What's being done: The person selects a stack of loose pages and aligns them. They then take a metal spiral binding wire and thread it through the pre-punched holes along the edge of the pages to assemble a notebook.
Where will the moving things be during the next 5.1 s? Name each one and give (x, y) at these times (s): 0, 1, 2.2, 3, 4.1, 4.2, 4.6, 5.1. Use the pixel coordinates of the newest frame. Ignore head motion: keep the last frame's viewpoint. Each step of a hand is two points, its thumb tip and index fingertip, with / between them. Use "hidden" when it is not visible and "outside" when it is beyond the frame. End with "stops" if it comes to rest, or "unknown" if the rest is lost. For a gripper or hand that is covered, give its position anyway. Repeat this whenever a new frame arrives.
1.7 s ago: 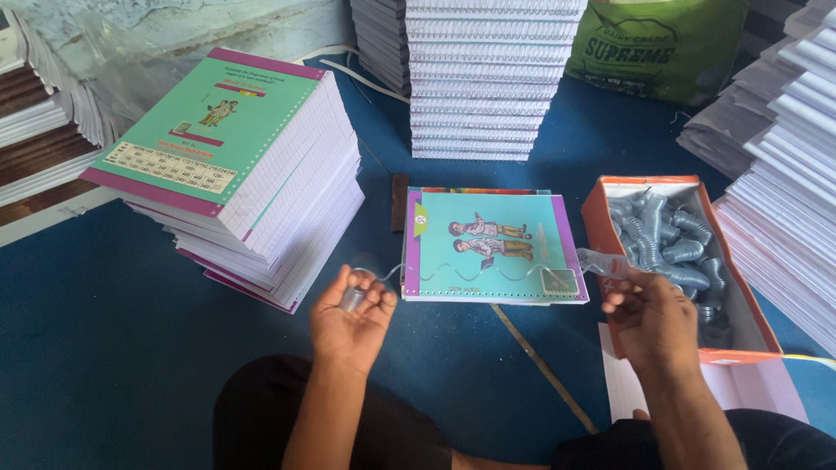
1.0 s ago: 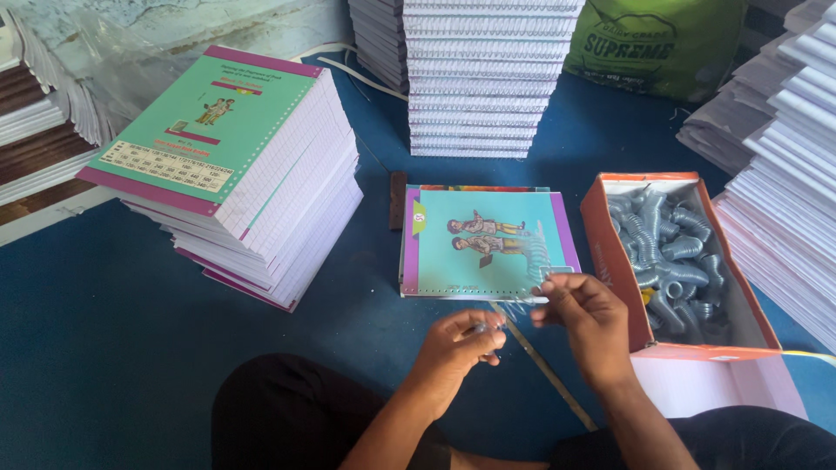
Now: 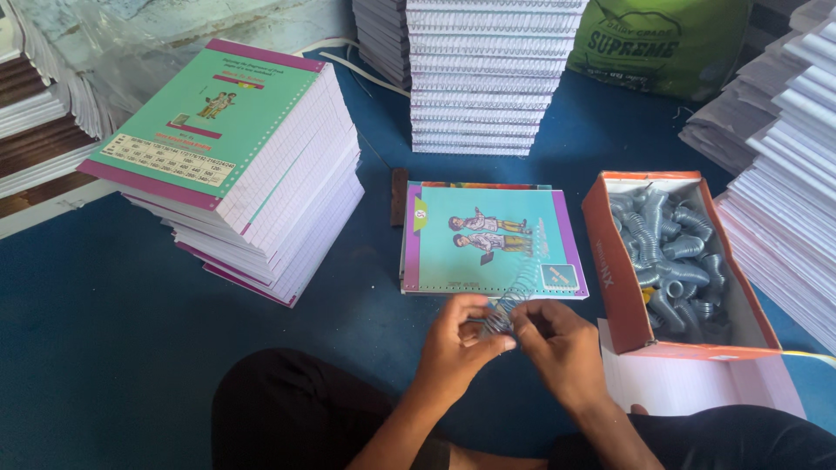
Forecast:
silver spiral binding coil: (515, 292) (528, 294) (507, 263) (466, 299) (431, 307) (426, 309) (400, 309) (376, 303)
left hand: (507, 340)/(491, 305) (466, 304)/(474, 318) (225, 281)/(228, 294) (413, 294)/(419, 299) (386, 320)/(406, 292) (383, 322)/(404, 292) (395, 325)/(406, 301) (368, 308)/(381, 297)
right hand: (518, 320)/(519, 314) (547, 301)/(540, 300) (657, 259)/(645, 259) (516, 293)/(511, 299) (450, 307)/(443, 314) (440, 310)/(433, 311) (406, 319)/(396, 318) (404, 304)/(395, 309)

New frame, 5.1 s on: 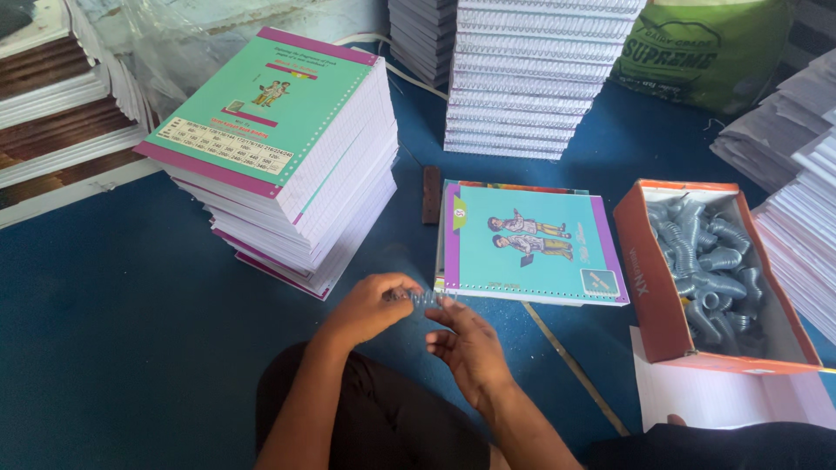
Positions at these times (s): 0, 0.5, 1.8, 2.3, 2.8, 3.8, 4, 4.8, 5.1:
silver spiral binding coil: (418, 299) (391, 306) (424, 319) (418, 314) (409, 300) (409, 301) (414, 299) (412, 315) (410, 318)
left hand: (412, 305)/(421, 294) (417, 290)/(423, 285) (444, 323)/(444, 319) (440, 321)/(442, 313) (429, 304)/(433, 290) (430, 298)/(431, 297) (433, 297)/(434, 296) (431, 279)/(443, 294) (433, 280)/(444, 295)
right hand: (448, 302)/(436, 306) (471, 314)/(462, 313) (626, 299)/(635, 282) (624, 297)/(636, 279) (559, 321)/(568, 290) (464, 312)/(460, 309) (454, 297)/(442, 305) stops

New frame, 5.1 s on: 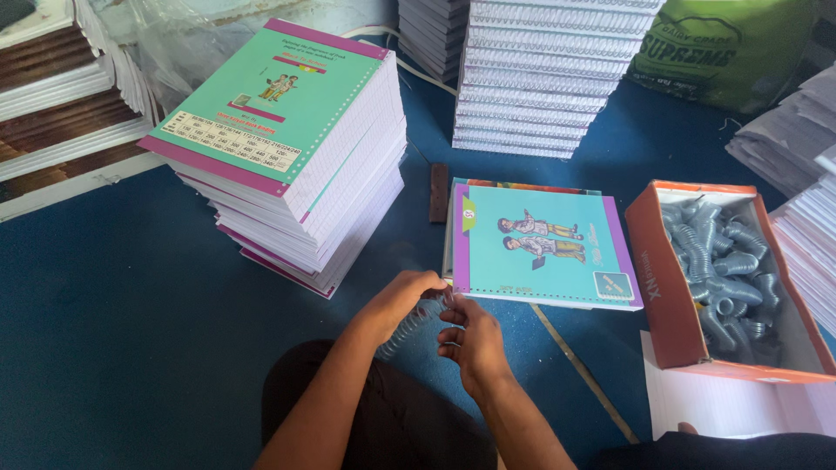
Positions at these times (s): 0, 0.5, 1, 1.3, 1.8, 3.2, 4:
silver spiral binding coil: (415, 319) (418, 321) (409, 323) (411, 323) (411, 321) (409, 311) (425, 297)
left hand: (440, 280)/(450, 296) (450, 282)/(455, 297) (444, 302)/(449, 288) (446, 296)/(452, 298) (446, 297)/(451, 296) (438, 281)/(439, 288) (444, 299)/(443, 286)
right hand: (462, 295)/(445, 306) (464, 293)/(446, 304) (463, 291)/(445, 301) (462, 288)/(445, 305) (462, 288)/(445, 305) (455, 296)/(450, 301) (467, 287)/(449, 287)

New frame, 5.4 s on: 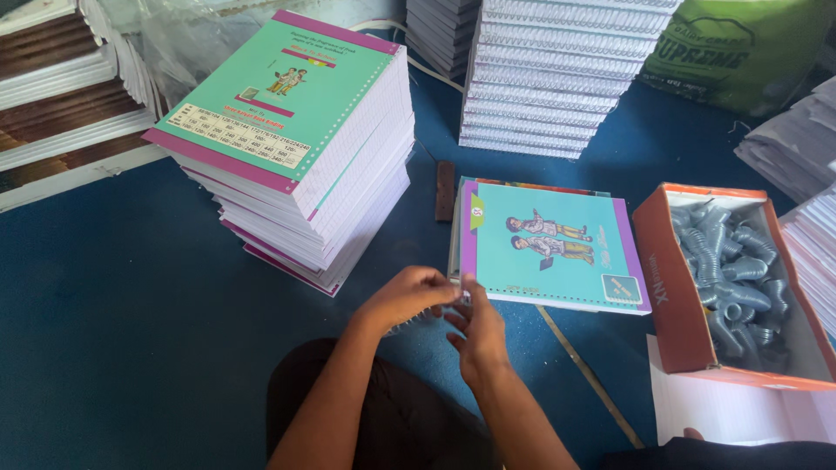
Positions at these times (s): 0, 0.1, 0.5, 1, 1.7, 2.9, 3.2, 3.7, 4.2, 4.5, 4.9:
silver spiral binding coil: (426, 313) (429, 311) (424, 308) (424, 311) (439, 299) (427, 305) stops
left hand: (457, 290)/(453, 293) (456, 283)/(448, 297) (451, 300)/(449, 285) (452, 293)/(447, 283) (448, 305)/(448, 286) (449, 295)/(445, 281) (453, 288)/(444, 281) (452, 305)/(446, 287) (452, 296)/(447, 294) stops
right hand: (471, 282)/(459, 292) (465, 287)/(462, 281) (469, 285)/(461, 291) (484, 286)/(461, 297) (479, 287)/(463, 286) (474, 281)/(463, 283) (475, 281)/(464, 290) (484, 285)/(465, 296) (486, 281)/(467, 292) stops

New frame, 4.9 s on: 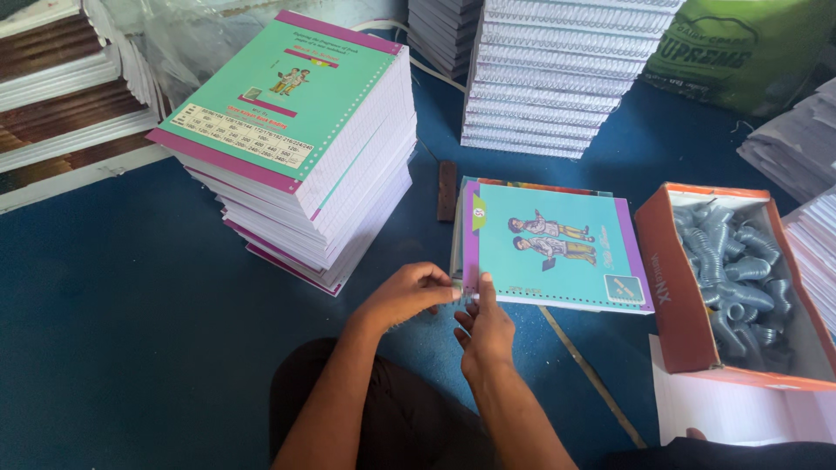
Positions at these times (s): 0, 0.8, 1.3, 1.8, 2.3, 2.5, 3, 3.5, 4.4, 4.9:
silver spiral binding coil: (434, 304) (423, 315) (438, 303) (448, 298) (447, 299) (432, 305) (440, 303) (440, 301) (446, 298) (451, 296)
right hand: (490, 276)/(468, 296) (485, 289)/(472, 288) (499, 288)/(481, 287) (499, 284)/(478, 299) (486, 285)/(480, 293) (483, 292)/(474, 290) (502, 286)/(486, 285) (505, 288)/(492, 288) (494, 290)/(492, 289) (488, 285)/(482, 297)

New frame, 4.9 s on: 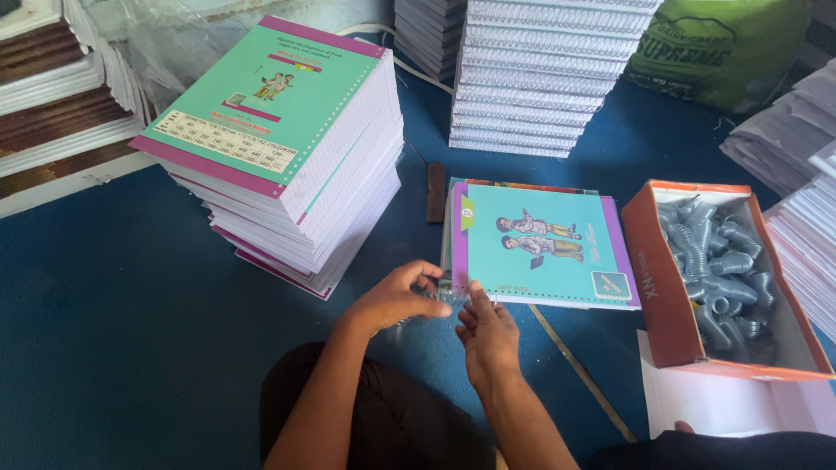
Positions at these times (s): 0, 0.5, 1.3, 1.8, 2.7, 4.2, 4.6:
right hand: (478, 284)/(473, 296) (480, 288)/(469, 300) (498, 284)/(481, 289) (498, 280)/(477, 296) (482, 285)/(475, 294) (505, 279)/(485, 284) (511, 278)/(486, 297)

